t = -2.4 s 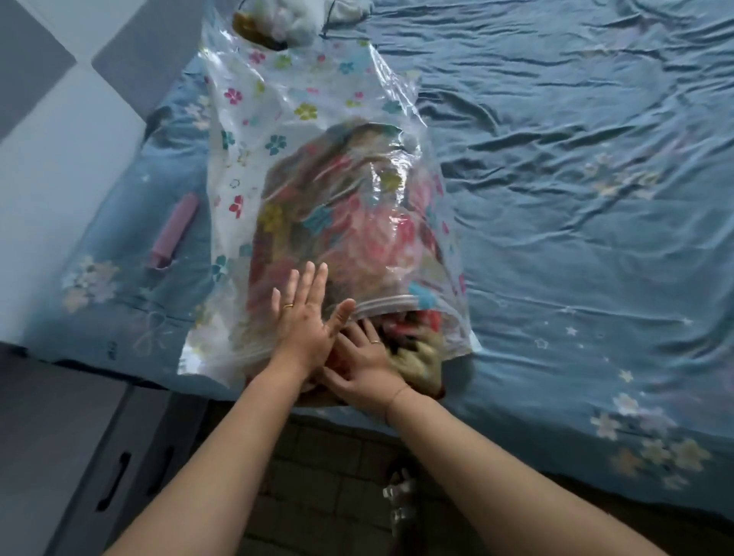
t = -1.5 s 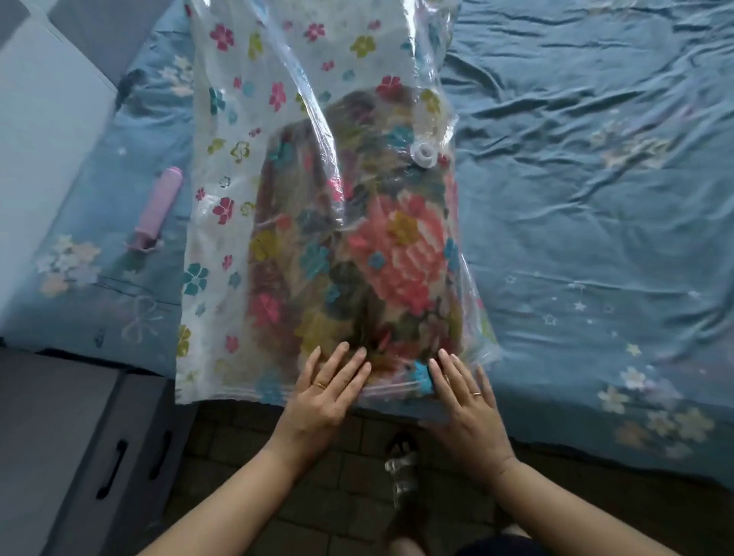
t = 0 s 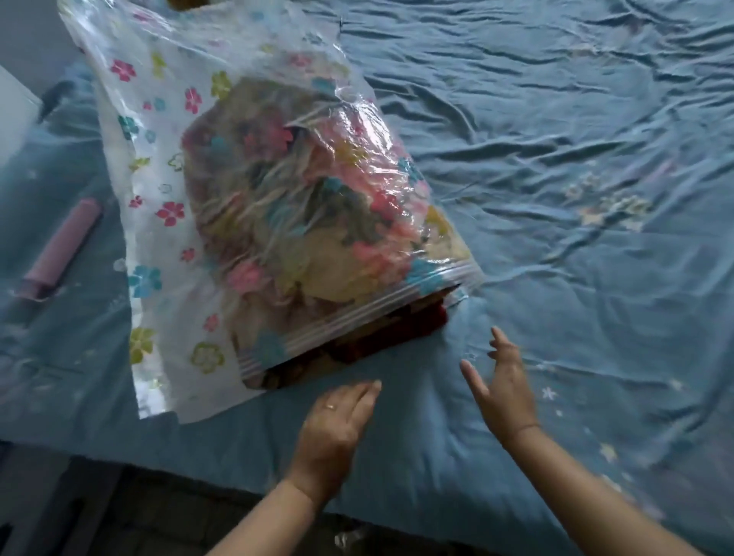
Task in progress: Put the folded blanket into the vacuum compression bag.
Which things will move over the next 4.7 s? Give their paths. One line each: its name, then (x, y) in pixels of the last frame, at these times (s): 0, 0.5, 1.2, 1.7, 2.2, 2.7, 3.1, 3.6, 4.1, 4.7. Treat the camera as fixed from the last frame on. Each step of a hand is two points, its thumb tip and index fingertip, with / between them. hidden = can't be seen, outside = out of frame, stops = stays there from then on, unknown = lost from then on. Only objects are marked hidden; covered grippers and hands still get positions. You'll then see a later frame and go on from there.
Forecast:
clear flower-print vacuum bag: (270, 201) (276, 209) (281, 210) (464, 318) (442, 296) (480, 178) outside outside outside hidden
folded floral blanket: (315, 229) (322, 225) (363, 259) (512, 217) (467, 225) (526, 143) outside outside outside outside
left hand: (363, 421)/(378, 385) (341, 317)/(356, 288) (380, 238)/(406, 205) outside outside outside unknown
right hand: (463, 366)/(491, 331) (408, 339)/(389, 345) (405, 314)/(410, 305) outside (724, 34)/(652, 59) outside unknown

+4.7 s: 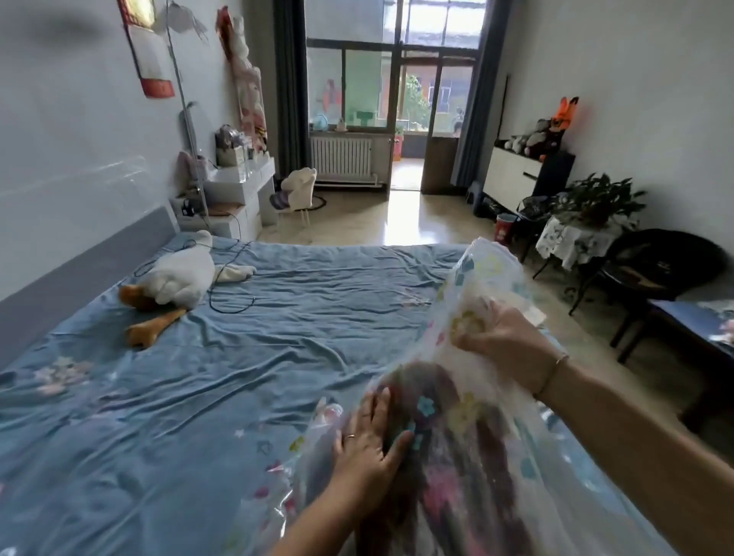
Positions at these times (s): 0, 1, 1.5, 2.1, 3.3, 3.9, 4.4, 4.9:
clear flower-print vacuum bag: (459, 436) (399, 543) (325, 419) (319, 445) (316, 459) (308, 460) (297, 471) (298, 467)
folded floral blanket: (442, 470) outside (322, 395) (315, 423) stops
left hand: (406, 435)/(386, 383) outside/(416, 506) (321, 408)/(311, 383) outside outside outside outside outside
right hand: (449, 338)/(456, 323) outside (336, 439)/(345, 440) outside outside outside outside outside

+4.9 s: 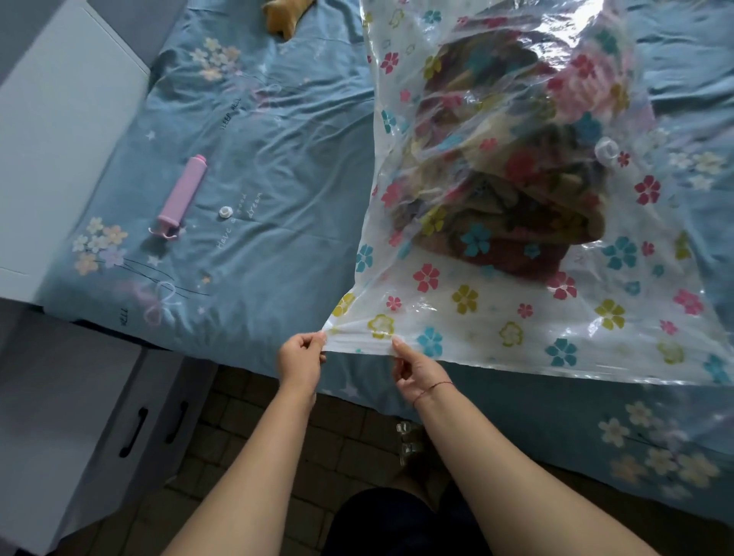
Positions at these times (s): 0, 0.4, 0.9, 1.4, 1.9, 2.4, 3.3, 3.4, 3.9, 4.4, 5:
clear flower-print vacuum bag: (510, 178) (506, 177) (506, 177) (501, 180) (493, 181) (479, 183) (453, 178) (452, 181) (440, 178) stops
left hand: (320, 332)/(324, 340) (391, 334)/(383, 346) (389, 335)/(384, 344) (383, 330)/(375, 343) (383, 332)/(377, 349) (469, 349)/(467, 358) (554, 332)/(546, 354) (558, 338)/(546, 358) (540, 342)/(533, 360) (627, 354)/(602, 365) (600, 357)/(576, 359)
right hand: (389, 340)/(395, 342) (389, 336)/(392, 347) (394, 336)/(401, 347) (429, 335)/(432, 344) (466, 346)/(470, 357) (473, 347)/(481, 356) (547, 347)/(547, 354) (549, 351)/(551, 355) (594, 354)/(610, 366) (615, 350)/(606, 360) (671, 360)/(685, 369)

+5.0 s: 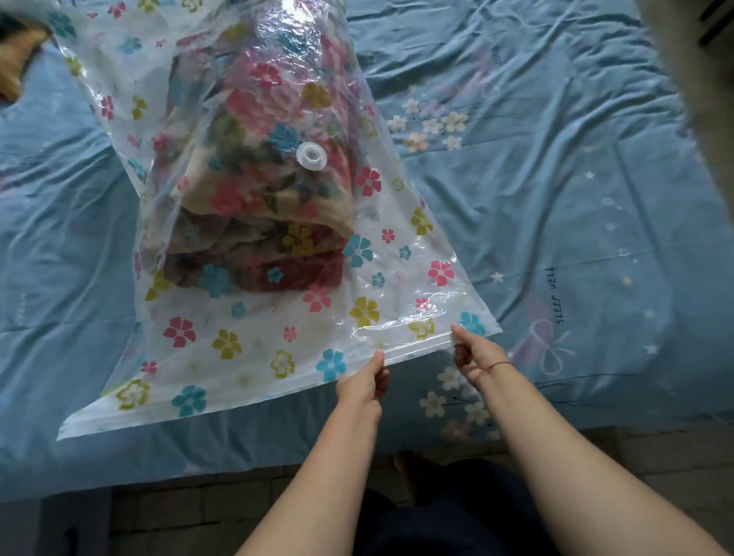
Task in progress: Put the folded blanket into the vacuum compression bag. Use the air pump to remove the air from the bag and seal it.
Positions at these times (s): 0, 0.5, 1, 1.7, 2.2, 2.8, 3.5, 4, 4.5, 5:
clear flower-print vacuum bag: (252, 197) (252, 195) (252, 197) (255, 206) (263, 241) (223, 226) stops
folded floral blanket: (255, 161) (255, 161) (255, 161) (255, 161) (259, 197) (244, 197) stops
pink hand air pump: hidden hidden hidden hidden hidden hidden outside outside (43, 247) (350, 241)
left hand: (384, 352)/(374, 358) (383, 355)/(375, 361) (385, 355)/(379, 362) (251, 395)/(259, 408) (205, 430)/(187, 463) (4, 435)/outside outside outside (8, 291)/(15, 296) (321, 240)/(338, 244)
right hand: (449, 327)/(459, 332) (472, 320)/(477, 325) (476, 318)/(480, 326) (471, 344)/(475, 348) (446, 371)/(476, 368) (167, 344)/(188, 307) outside outside (9, 306)/(31, 283) (353, 272)/(368, 253)

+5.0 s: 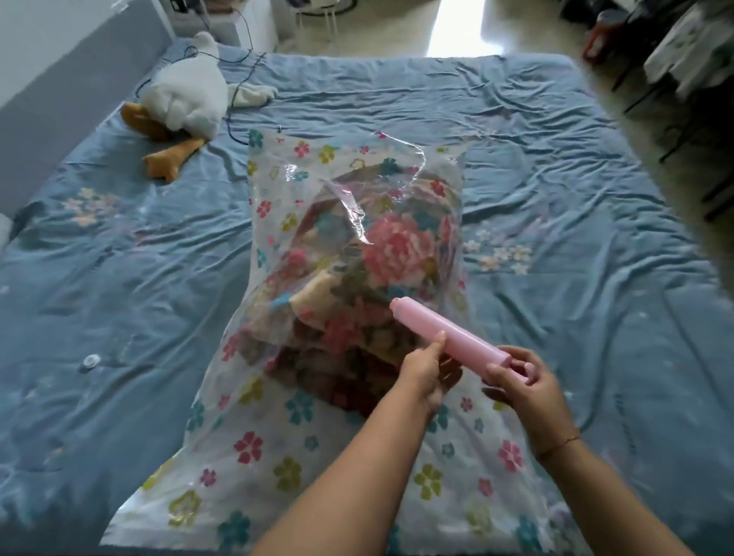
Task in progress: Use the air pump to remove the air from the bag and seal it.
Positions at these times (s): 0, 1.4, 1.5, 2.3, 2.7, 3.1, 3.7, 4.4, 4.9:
pink hand air pump: (452, 338) (468, 310) (467, 312) (461, 309) (461, 308) (455, 317) (466, 277) (458, 274) (438, 275)
left hand: (444, 335)/(451, 340) (458, 307)/(476, 319) (457, 308)/(475, 320) (448, 288)/(465, 310) (452, 294)/(464, 305) (441, 301)/(446, 329) (483, 311)/(482, 266) (464, 300)/(443, 269) (447, 303)/(437, 269)
right hand: (482, 367)/(496, 353) (511, 327)/(496, 293) (511, 329)/(495, 294) (488, 300)/(509, 260) (481, 296)/(499, 275) (486, 304)/(497, 302) (491, 238)/(479, 236) (509, 194)/(528, 186) (500, 142)/(480, 201)

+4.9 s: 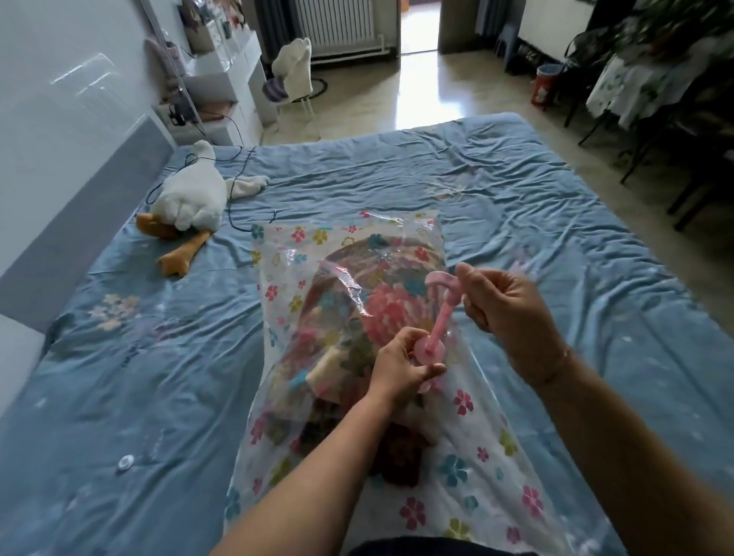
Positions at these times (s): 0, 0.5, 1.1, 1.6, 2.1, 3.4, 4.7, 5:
left hand: (443, 369)/(429, 340) (439, 371)/(428, 343) (443, 375)/(430, 346) (441, 374)/(427, 344) (446, 376)/(432, 348) (448, 383)/(434, 356) (443, 381)/(432, 347) (450, 380)/(438, 344)
right hand: (452, 265)/(448, 301) (434, 307)/(449, 341) (428, 322)/(446, 359) (445, 281)/(464, 331) (460, 292)/(462, 334) (434, 332)/(452, 374) (428, 335)/(450, 374) (448, 315)/(473, 353)

